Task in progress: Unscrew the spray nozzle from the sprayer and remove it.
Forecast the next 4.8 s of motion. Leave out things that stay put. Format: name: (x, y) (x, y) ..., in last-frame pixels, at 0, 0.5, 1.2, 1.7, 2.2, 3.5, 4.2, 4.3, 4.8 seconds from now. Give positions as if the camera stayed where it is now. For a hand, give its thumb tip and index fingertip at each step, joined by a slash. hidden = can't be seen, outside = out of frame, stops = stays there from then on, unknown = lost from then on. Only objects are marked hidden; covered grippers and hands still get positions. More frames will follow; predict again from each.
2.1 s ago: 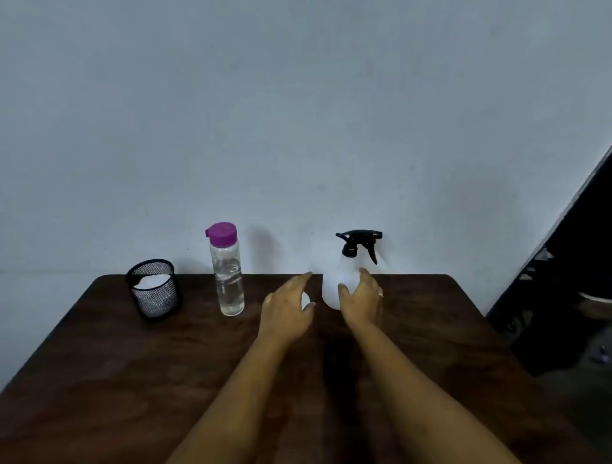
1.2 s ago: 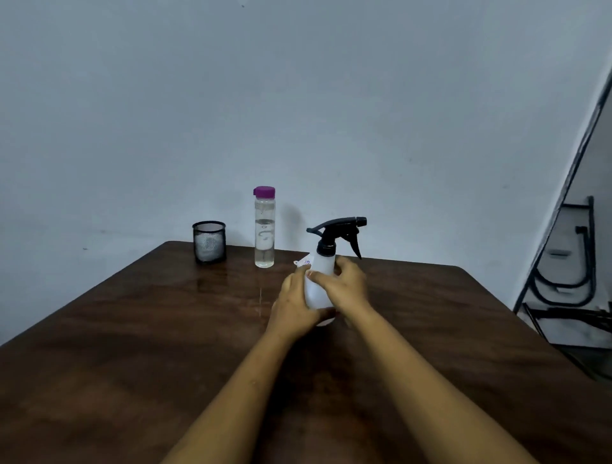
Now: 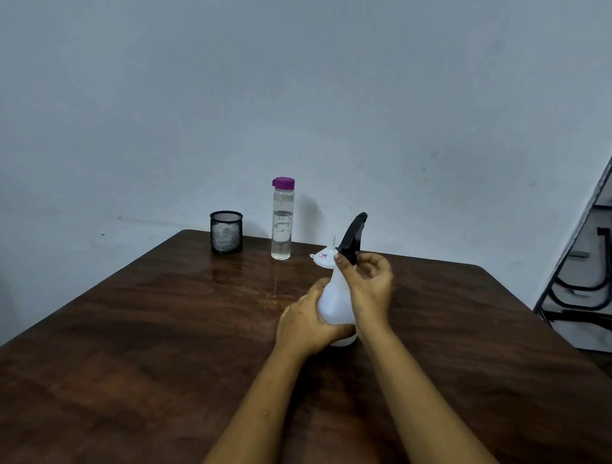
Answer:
white plastic spray bottle body: (337, 305) (338, 304) (339, 304) (339, 303) (340, 303) (349, 295) (347, 297) stops
black spray nozzle with tube: (352, 237) (340, 233) (351, 244) (350, 245) (351, 245) (426, 77) (418, 253) (423, 287) (401, 330)
right hand: (336, 254)/(354, 255) (332, 251)/(350, 243) (337, 257)/(359, 238) (326, 259)/(357, 233) (342, 266)/(379, 234) (399, 96)/(401, 90) (436, 258)/(422, 238) (441, 281)/(415, 273) (413, 325)/(389, 328)

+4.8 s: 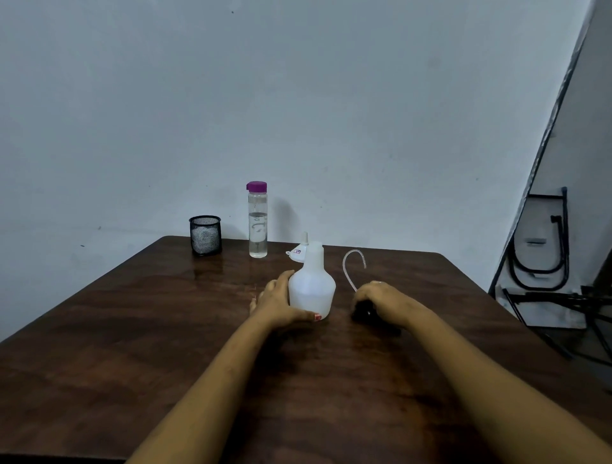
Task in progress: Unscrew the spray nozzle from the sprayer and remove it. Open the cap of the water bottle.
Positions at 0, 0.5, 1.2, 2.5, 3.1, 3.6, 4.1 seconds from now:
clear water bottle: (258, 224) (258, 224) (258, 224) (212, 269) (216, 284) (222, 258) (215, 278)
purple bottle cap: (256, 187) (256, 187) (256, 187) (210, 212) (215, 223) (209, 221) (215, 218)
left hand: (319, 313)/(292, 269) (307, 316)/(279, 269) (193, 259)/(193, 236) (212, 219)/(202, 206) (221, 227)/(208, 215) (217, 246)/(201, 219) (240, 221)/(215, 200)
right hand: (374, 303)/(354, 308) (364, 286)/(350, 291) (244, 243)/(246, 230) (195, 272)/(211, 250) (195, 284)/(209, 266) (211, 268)/(216, 265) (192, 283)/(216, 261)

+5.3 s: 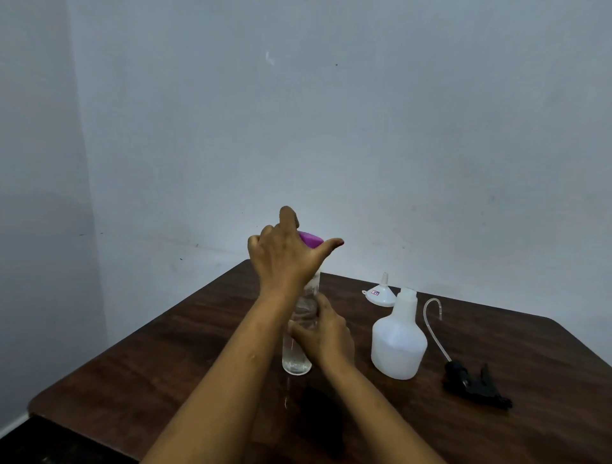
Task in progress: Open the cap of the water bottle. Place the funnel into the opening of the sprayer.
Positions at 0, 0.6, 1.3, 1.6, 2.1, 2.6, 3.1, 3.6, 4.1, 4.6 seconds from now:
white plastic spray bottle body: (400, 339) (400, 339) (400, 339) (400, 339) (400, 339) (369, 313) (369, 314) (372, 328) (372, 329) (370, 333)
clear water bottle: (302, 311) (306, 303) (300, 292) (295, 286) stops
purple bottle cap: (309, 241) (238, 379) (244, 336) (242, 337) stops
white plastic funnel: (381, 294) (381, 294) (381, 294) (381, 294) (381, 294) (382, 289) (386, 269) (399, 252) (381, 267) (382, 269)
left hand: (343, 237)/(295, 224) (265, 374)/(233, 372) (267, 342)/(239, 321) (268, 345)/(253, 306) (423, 348)/(383, 300) (383, 313)/(360, 292) (381, 313)/(358, 291) (387, 331)/(360, 305) (388, 332)/(361, 307) (311, 318)/(302, 289)
right hand: (282, 318)/(305, 294) (287, 311)/(309, 293) (280, 300)/(307, 279) (279, 296)/(308, 273) (426, 269)/(417, 261) (377, 293)/(376, 279) (391, 279)/(391, 258) (380, 256)/(373, 265) (368, 277)/(366, 287) (360, 303)/(374, 285)

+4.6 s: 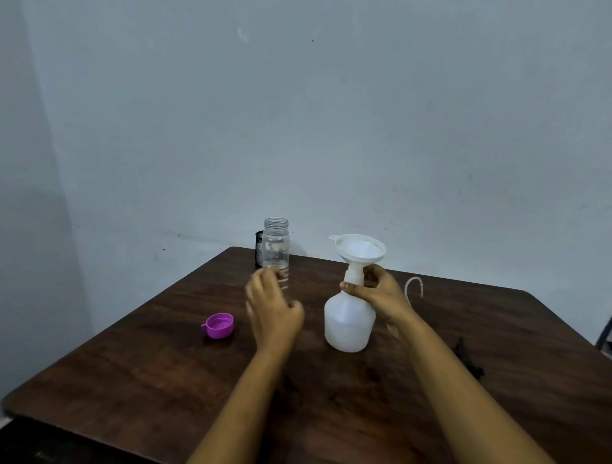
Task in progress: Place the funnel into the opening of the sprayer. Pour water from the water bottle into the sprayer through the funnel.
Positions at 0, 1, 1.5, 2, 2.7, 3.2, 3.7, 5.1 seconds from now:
clear water bottle: (275, 265) (356, 296) (425, 249) (435, 241) (438, 242) (438, 240) (439, 239) (443, 235)
left hand: (291, 301)/(280, 273) (382, 309)/(361, 274) (369, 292)/(344, 270) (360, 286)/(347, 270) (363, 288)/(345, 259) stops
right hand: (338, 284)/(353, 266) (332, 264)/(349, 249) (415, 257)/(418, 219) (414, 240)/(403, 205) (410, 243)/(393, 210) (408, 240)/(388, 212) (409, 240)/(389, 210) (412, 236)/(391, 209)

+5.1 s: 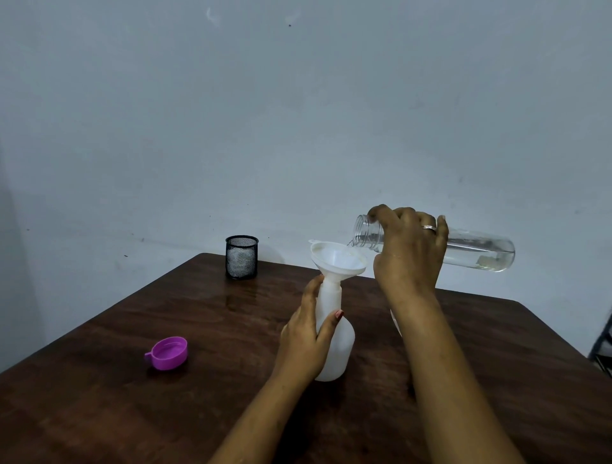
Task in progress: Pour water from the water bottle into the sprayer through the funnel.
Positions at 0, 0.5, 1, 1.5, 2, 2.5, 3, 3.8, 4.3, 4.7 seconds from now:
clear water bottle: (435, 244) (438, 243) (439, 241) (439, 239) (440, 238) (444, 236) (444, 233) stops

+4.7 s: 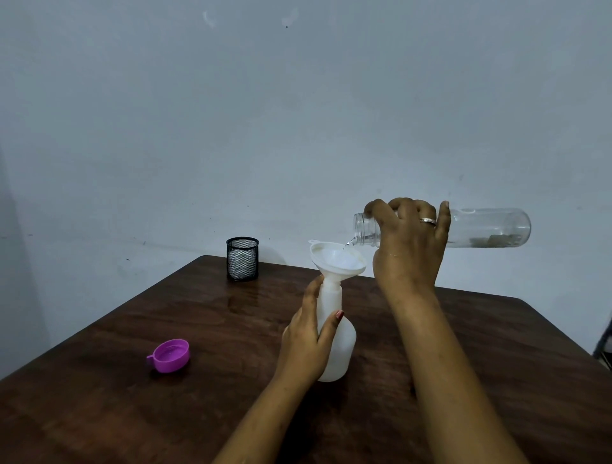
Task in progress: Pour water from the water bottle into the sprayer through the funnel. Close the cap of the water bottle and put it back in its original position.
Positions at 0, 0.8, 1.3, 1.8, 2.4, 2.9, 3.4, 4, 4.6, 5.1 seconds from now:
clear water bottle: (443, 229) (442, 227) (438, 224) (432, 216) (429, 213) (429, 226) (419, 260) (267, 350) (267, 356) (266, 351)
purple bottle cap: (170, 355) (170, 355) (170, 355) (170, 355) (170, 355) (170, 355) (170, 355) (187, 337) (262, 273) (258, 269)
left hand: (339, 308)/(321, 274) (339, 309)/(321, 275) (340, 310)/(322, 274) (340, 309)/(321, 274) (340, 308)/(321, 273) (339, 308)/(321, 273) (296, 324)/(288, 279) (205, 335)/(198, 321) (297, 271)/(275, 256) (281, 270)/(253, 248)
right hand: (397, 240)/(372, 212) (396, 238)/(370, 213) (393, 238)/(368, 214) (385, 238)/(359, 216) (374, 239)/(354, 219) (377, 240)/(356, 217) (397, 230)/(434, 169) (241, 335)/(270, 277) (228, 355)/(274, 292) (236, 357)/(270, 303)

